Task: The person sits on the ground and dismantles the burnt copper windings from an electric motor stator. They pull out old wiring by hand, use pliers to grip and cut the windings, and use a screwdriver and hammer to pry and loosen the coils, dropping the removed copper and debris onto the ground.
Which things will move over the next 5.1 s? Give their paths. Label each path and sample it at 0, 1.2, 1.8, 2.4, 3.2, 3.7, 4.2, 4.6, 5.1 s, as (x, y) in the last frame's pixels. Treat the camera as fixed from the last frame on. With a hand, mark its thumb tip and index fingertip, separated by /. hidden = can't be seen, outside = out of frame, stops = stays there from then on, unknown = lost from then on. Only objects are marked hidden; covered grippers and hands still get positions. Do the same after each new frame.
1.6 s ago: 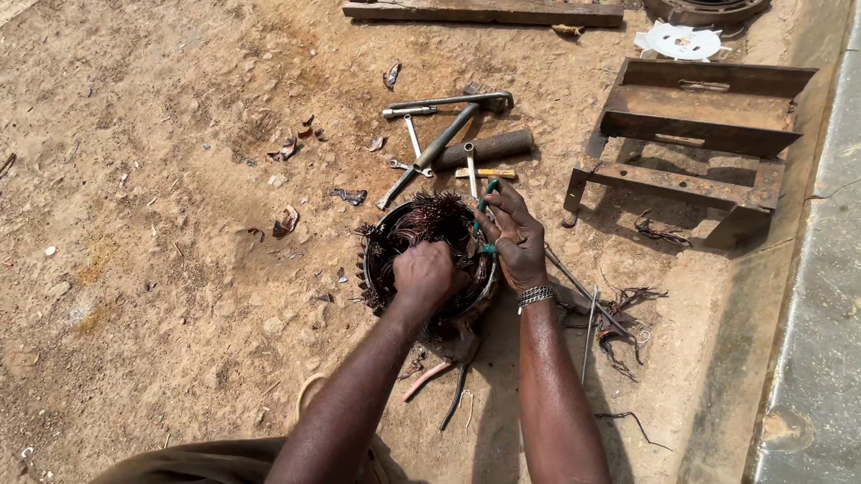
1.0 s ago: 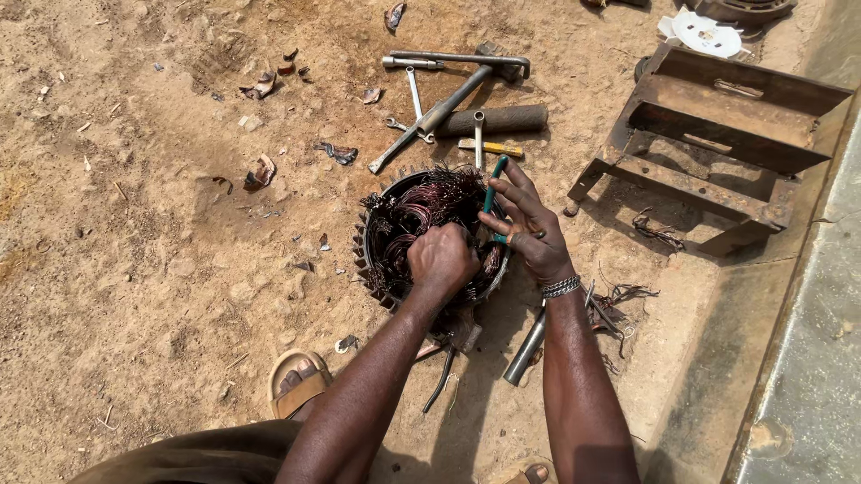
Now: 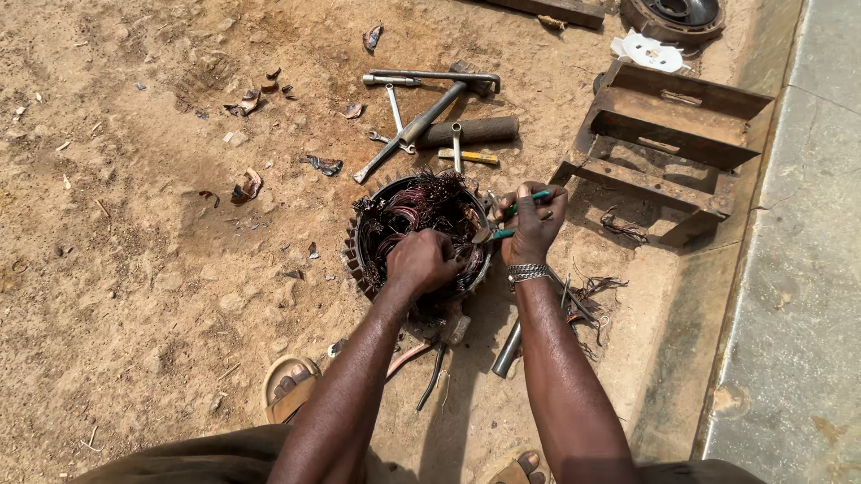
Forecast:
teal-handled cutting pliers: (504, 222) (491, 235) (488, 232) (569, 225) (499, 292) stops
long green-handled screwdriver: (565, 296) (565, 296) (565, 296) (565, 296) (565, 296) (550, 357) (574, 279) (575, 311) (543, 365)
left hand: (454, 269)/(447, 265) (455, 260)/(455, 239) (456, 262)/(457, 248) (484, 255)/(464, 247) (472, 287)/(453, 279) (456, 221)/(454, 193) (449, 233)/(428, 191) (444, 238)/(424, 190) (436, 235)/(415, 188)
right hand: (522, 190)/(536, 199) (517, 240)/(527, 184) (518, 212)/(528, 183) (615, 188)/(598, 205) (520, 261)/(533, 253) (552, 323)/(562, 315) (543, 267)/(529, 269) (540, 286)/(523, 282) (520, 307)/(502, 284)

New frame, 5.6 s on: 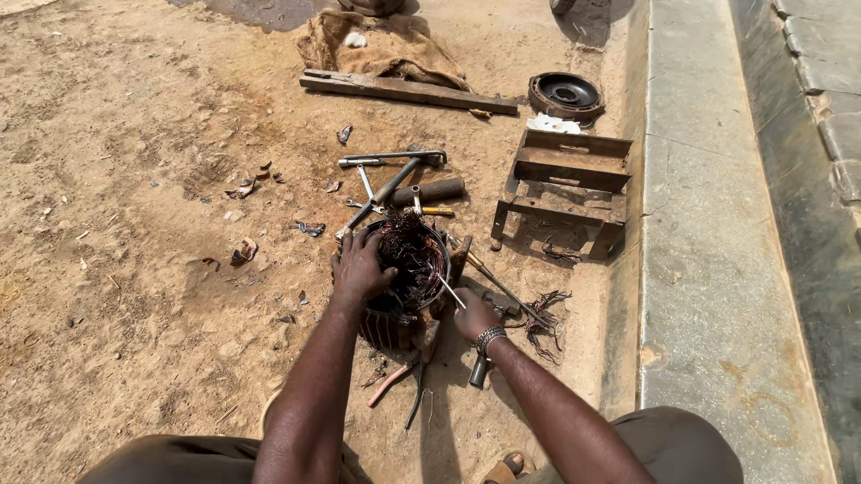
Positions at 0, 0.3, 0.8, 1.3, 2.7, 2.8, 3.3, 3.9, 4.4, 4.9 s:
teal-handled cutting pliers: (458, 308) (458, 308) (458, 308) (458, 308) (458, 308) (458, 308) (458, 308) (458, 308) (458, 308) (479, 340)
long green-handled screwdriver: (468, 312) (483, 334) (382, 329) (494, 313) (419, 324) (411, 319) (439, 332) (523, 277) stops
left hand: (397, 273)/(378, 231) (348, 241)/(324, 240) (352, 250)/(339, 257) (342, 273)/(336, 274) (346, 289)/(347, 292) (346, 289)/(346, 291) (338, 282)/(339, 287) (336, 297)/(339, 295) (321, 268)/(330, 270) (318, 271)/(321, 277)
right hand: (463, 311)/(451, 285) (464, 332)/(461, 329) (381, 309)/(388, 315) (498, 319)/(496, 327) (436, 299)/(442, 301) (425, 294)/(430, 296) (433, 310)/(444, 298) (462, 217)/(463, 225) (473, 236)/(462, 261) (451, 346)/(463, 319)

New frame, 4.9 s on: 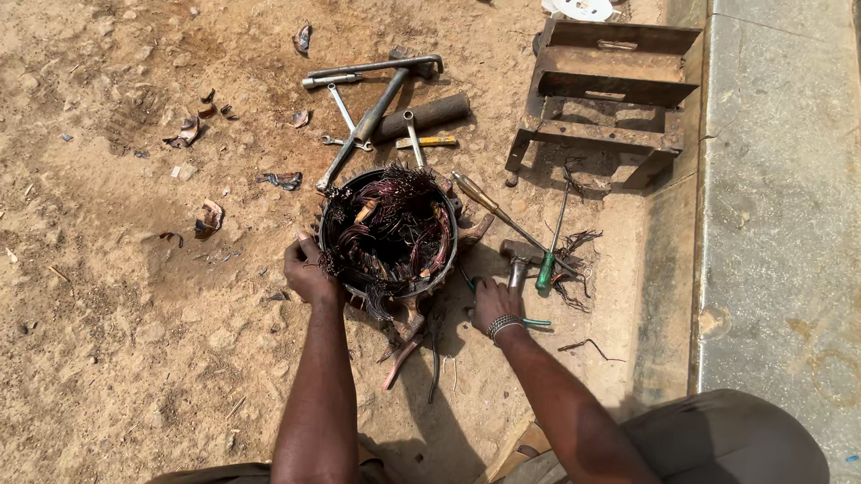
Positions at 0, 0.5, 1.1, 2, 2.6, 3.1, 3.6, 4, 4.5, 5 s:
teal-handled cutting pliers: (504, 307) (551, 275) (517, 233) (446, 228) hidden hidden hidden (480, 187) (460, 216) (453, 216)
left hand: (300, 232)/(305, 236) (267, 201)/(283, 202) (446, 173)/(465, 170) (444, 175)/(443, 152) (492, 274)/(445, 175) (469, 244)/(441, 173) (457, 221)/(435, 180) (467, 206)/(450, 185) (396, 242)/(392, 247) (395, 245)/(389, 235)
right hand: (466, 299)/(476, 268) (522, 249)/(513, 237) (530, 223)/(513, 226) (470, 235)/(476, 246) (478, 219)/(460, 178) (444, 208)/(425, 186) (423, 193)/(405, 191) (460, 176)/(430, 183) (457, 186)/(465, 188) (440, 220)/(446, 171)

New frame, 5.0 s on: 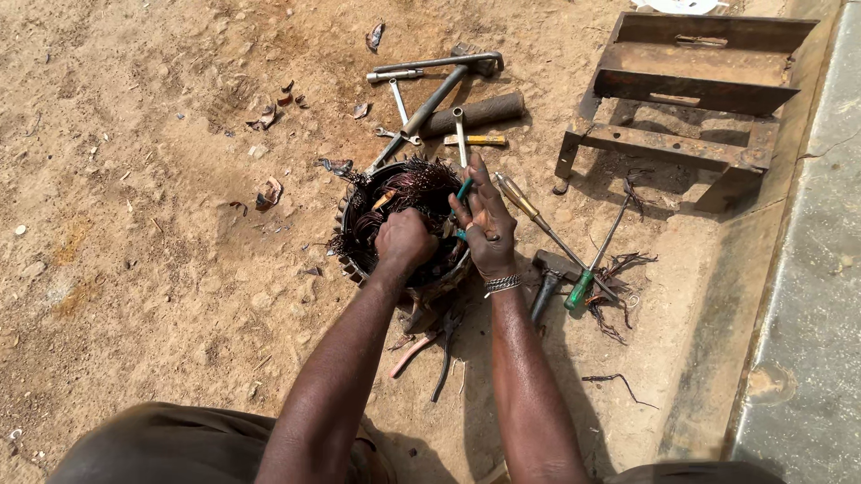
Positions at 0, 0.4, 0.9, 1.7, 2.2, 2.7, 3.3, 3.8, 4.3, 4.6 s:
teal-handled cutting pliers: (461, 215) (448, 211) (439, 212) (516, 216) (530, 265) (509, 282) (508, 265) stops
long green-handled screwdriver: (599, 255) (599, 255) (599, 255) (599, 255) (599, 255) (599, 255) (599, 255) (592, 249) (560, 234) (538, 286)
left hand: (430, 241)/(427, 230) (438, 243)/(428, 230) (439, 245)/(430, 233) (425, 286)/(434, 269) (430, 285)/(417, 287) (463, 247)/(452, 236) (456, 251)/(449, 255) (469, 248)/(458, 241) (481, 241)/(477, 230) (477, 247)/(476, 238)
right hand: (471, 220)/(478, 170) (469, 226)/(465, 185) (477, 195)/(468, 163) (600, 183)/(568, 192) (534, 219)/(540, 227) (509, 239)/(513, 242) (555, 239)/(564, 229) (581, 267)/(604, 252) (625, 235)/(599, 217) (602, 288)/(571, 266)

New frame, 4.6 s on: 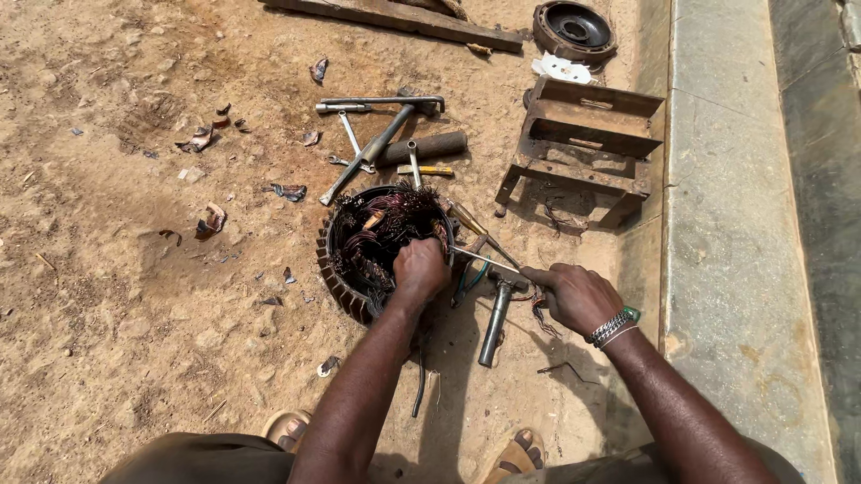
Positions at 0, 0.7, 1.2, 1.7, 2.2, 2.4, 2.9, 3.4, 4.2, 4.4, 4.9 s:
long green-handled screwdriver: (545, 280) (498, 239) (541, 281) (527, 267) (502, 325) (453, 336) (490, 342) (516, 289) (494, 303) (403, 290) (559, 288)
left hand: (437, 267)/(434, 259) (432, 270)/(424, 253) (432, 269)/(420, 255) (435, 275)/(418, 257) (417, 260)/(414, 254) (433, 245)/(426, 236) (444, 237)/(435, 220) (439, 230)/(434, 216) (361, 169)/(356, 162) (377, 160)/(373, 153) (422, 244)/(409, 238)
right hand: (552, 290)/(524, 275) (465, 240)/(473, 242) (511, 276)/(498, 270) (509, 264)/(485, 257) (478, 305)/(464, 278) (431, 306)/(433, 289) (460, 319)/(459, 283) (496, 285)/(492, 281) (515, 321)/(499, 294) (413, 301)/(412, 289) (556, 286)/(580, 311)

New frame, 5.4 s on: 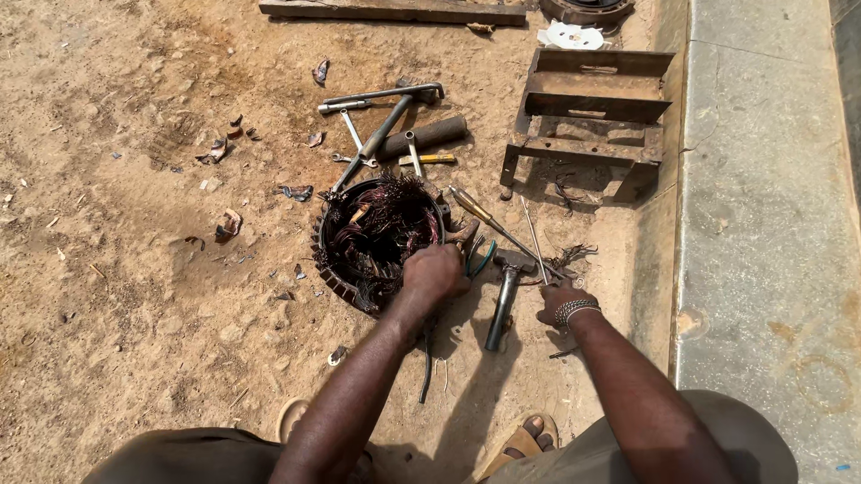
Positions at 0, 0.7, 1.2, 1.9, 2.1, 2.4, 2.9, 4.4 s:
teal-handled cutting pliers: (475, 258) (477, 262) (500, 222) (451, 214) (416, 215) (421, 227) (423, 229) hidden
scrap of burnt brown insulation paper: (447, 289) (477, 371) stops
left hand: (458, 271)/(444, 257) (430, 218)/(422, 205) (455, 207)/(427, 183) (456, 192)/(453, 178) (404, 177)/(393, 167) (409, 191)/(399, 183) (421, 206)/(416, 195) (464, 254)/(398, 186)
right hand: (535, 318)/(540, 293) (467, 271)/(468, 268) (493, 217)/(497, 220) (460, 226)/(462, 224) (459, 233)/(458, 225) (475, 244)/(471, 237) (480, 247)/(477, 240) (406, 243)/(397, 204)

